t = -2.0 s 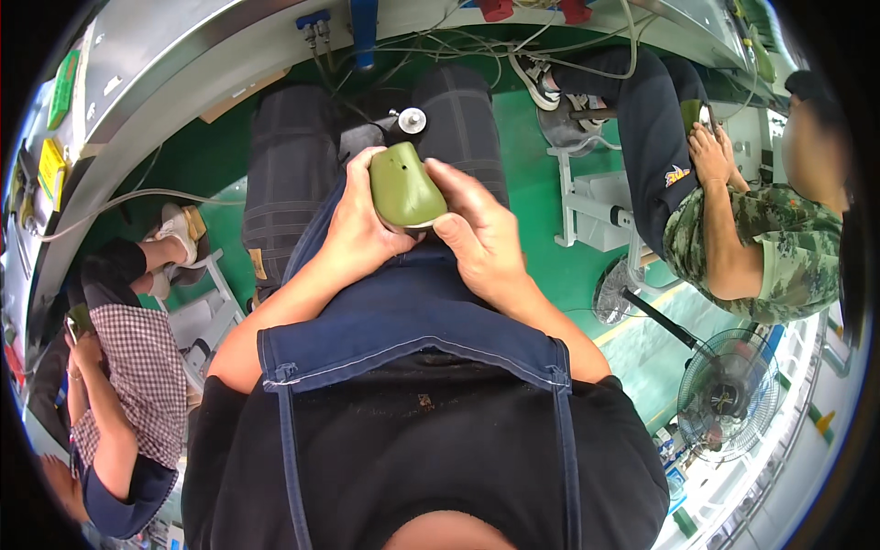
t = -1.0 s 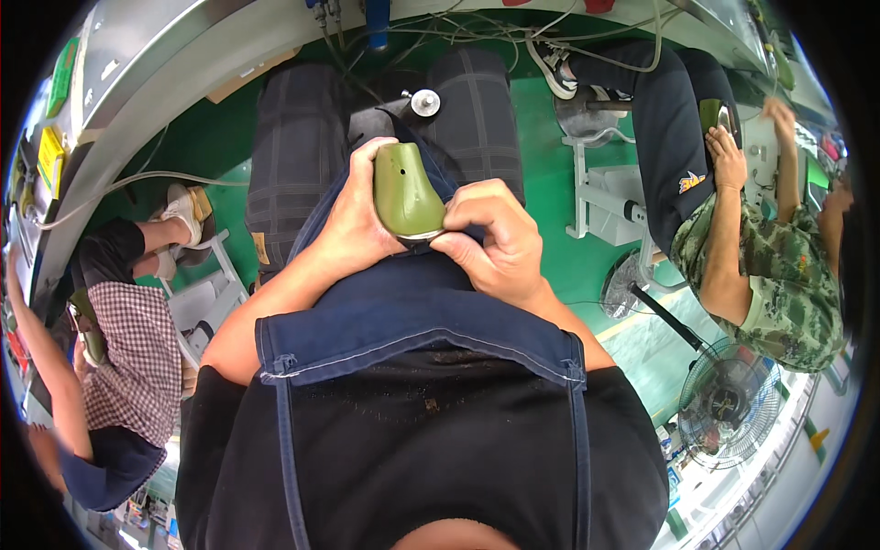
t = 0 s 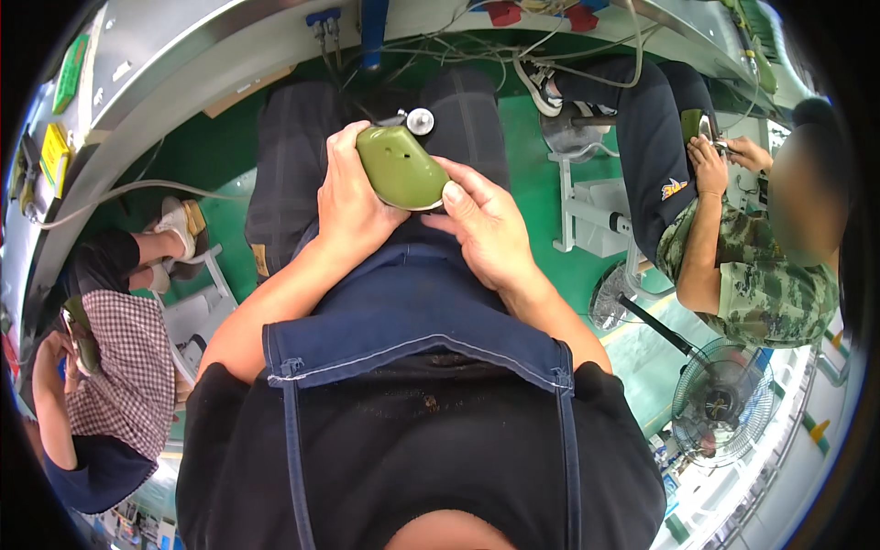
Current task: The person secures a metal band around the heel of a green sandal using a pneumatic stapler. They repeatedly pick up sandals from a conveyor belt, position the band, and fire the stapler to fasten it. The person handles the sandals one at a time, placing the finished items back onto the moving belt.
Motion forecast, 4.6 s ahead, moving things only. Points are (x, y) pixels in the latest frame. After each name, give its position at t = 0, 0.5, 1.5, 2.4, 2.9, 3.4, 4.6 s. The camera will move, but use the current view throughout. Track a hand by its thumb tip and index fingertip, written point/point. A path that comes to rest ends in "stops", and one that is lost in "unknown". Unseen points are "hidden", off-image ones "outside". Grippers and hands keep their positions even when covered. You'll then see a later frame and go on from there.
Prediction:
sandal on green shoe last: (401, 169) (401, 179) (388, 178) (296, 141) (250, 57) (150, 3) hidden
left hand: (411, 193)/(366, 119) (386, 120)/(413, 121) (406, 180)/(385, 119) (329, 131)/(260, 43) (271, 103)/outside (147, 15)/outside unknown
right hand: (453, 178)/(428, 160) (435, 125)/(420, 102) (397, 173)/(409, 120) (321, 248)/(299, 100) (299, 70)/(307, 40) (252, 44)/outside outside

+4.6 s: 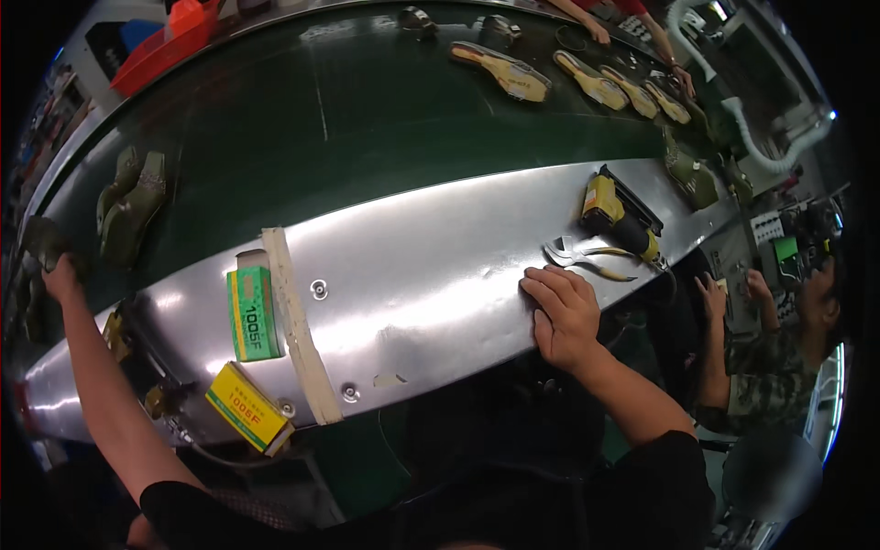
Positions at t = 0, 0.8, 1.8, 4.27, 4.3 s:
sandal on green shoe last: (591, 80) (591, 80) (568, 75) (480, 192) (479, 205)
metallic heel band: (500, 30) (500, 30) (500, 30) (574, 68) (584, 83)
left hand: (64, 255)/(54, 257) (155, 132)/(142, 116) (489, 138)/(467, 118) (478, 140)/(482, 145) (475, 150)/(476, 154)
right hand: (541, 311)/(528, 282) (528, 306)/(522, 282) (574, 89)/(590, 72) (580, 117)/(567, 112) (590, 140)/(578, 136)

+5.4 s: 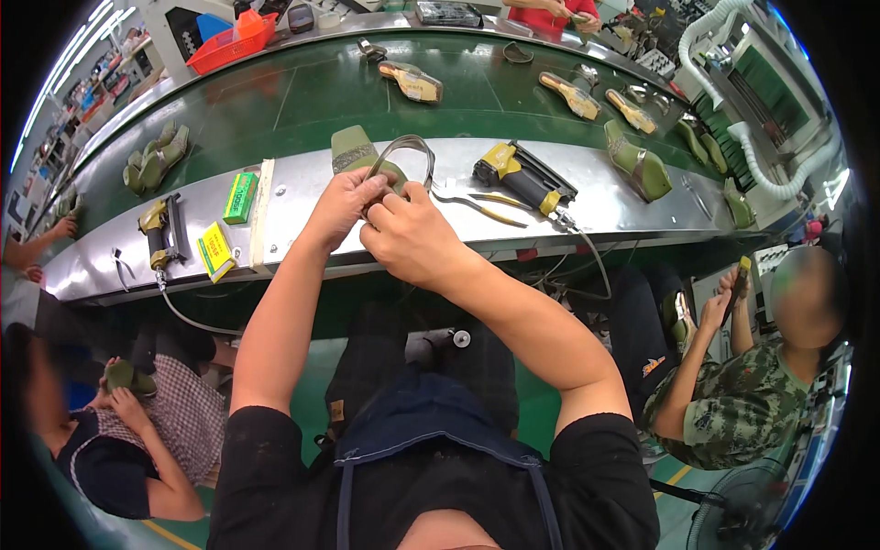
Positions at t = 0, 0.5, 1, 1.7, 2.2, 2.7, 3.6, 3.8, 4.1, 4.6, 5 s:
sandal on green shoe last: (363, 165) (367, 183) (372, 176) (463, 371) (452, 376) (449, 373) (453, 366) (452, 367) (452, 368) (450, 370) (447, 378)
metallic heel band: (403, 165) (388, 206) (379, 211) (474, 336) (464, 339) (464, 328) (469, 316) (468, 318) (469, 318) hidden hidden
left hand: (383, 171)/(395, 179) (387, 162)/(392, 164) (375, 160)/(385, 158) (473, 375)/(461, 352) (464, 362)/(461, 364) (453, 325)/(455, 328) (458, 322)/(462, 314) (457, 323)/(462, 314) (459, 319)/(460, 318) (464, 317)/(465, 310) (467, 315)/(467, 300)
right hand: (381, 235)/(381, 234) (421, 235)/(416, 219) (384, 221)/(404, 178) (486, 339)/(481, 334) (467, 335)/(469, 346) (470, 332)/(471, 329) (475, 326)/(476, 317) (475, 328)/(475, 320) (475, 330)/(475, 323) (476, 325)/(484, 310) (489, 311)/(481, 295)

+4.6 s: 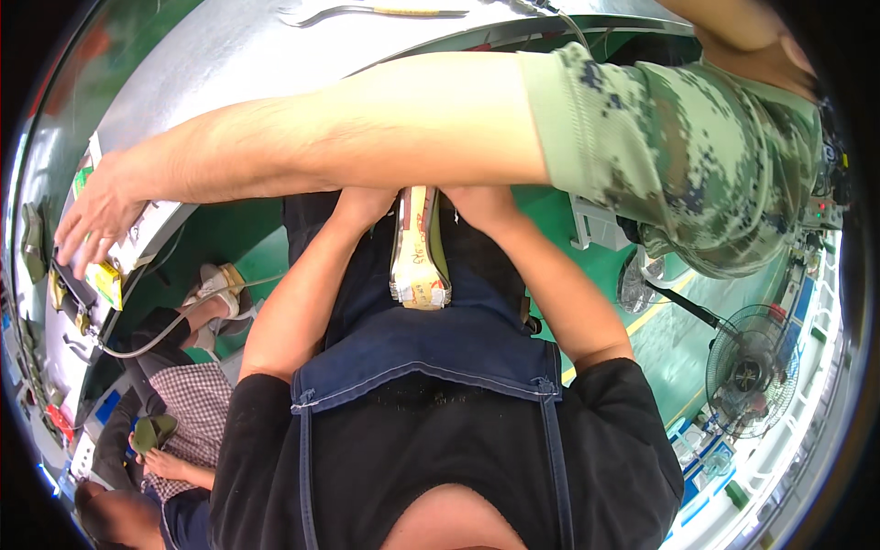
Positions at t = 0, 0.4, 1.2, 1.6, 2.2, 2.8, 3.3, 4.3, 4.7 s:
sandal on green shoe last: (419, 241) (418, 261) (421, 239) (420, 237) (419, 234) (422, 239) (425, 251) (429, 240) (426, 242)
metallic heel band: hidden hidden (423, 168) (417, 194) (413, 193) (418, 199) stops
yellow-handled lasting pliers: (369, 11) (369, 11) (369, 11) (369, 11) (369, 11) (353, 9) (474, 172) (479, 222) (461, 223)
left hand: (415, 162)/(413, 149) (415, 160)/(411, 138) (417, 169)/(415, 164) (434, 249)/(429, 215) (429, 242)/(429, 224) (431, 251)/(423, 225) (437, 262)/(422, 235) (437, 251)/(420, 227) (438, 255)/(422, 228)
right hand: (434, 169)/(439, 144) (445, 152)/(427, 128) (422, 168)/(422, 150) (415, 227)/(417, 224) (416, 225)/(421, 240) (362, 52)/outside (470, 198)/(463, 171) (505, 236)/(498, 218) (489, 238)/(486, 221)

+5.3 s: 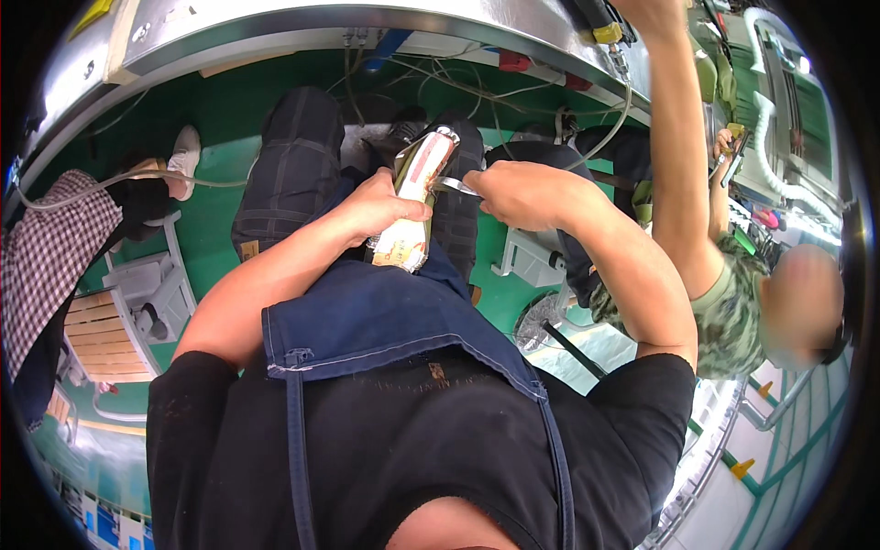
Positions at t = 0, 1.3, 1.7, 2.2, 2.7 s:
yellow-handled lasting pliers: (467, 188) (446, 186) stops
left hand: (427, 212)/(408, 187) (428, 188)/(408, 196) (424, 206)/(414, 160) (419, 199)/(405, 150) (421, 202)/(405, 150)
right hand: (491, 206)/(488, 198) (451, 209)/(454, 153) (452, 209)/(456, 175) (465, 206)/(462, 188) (467, 206)/(464, 190)

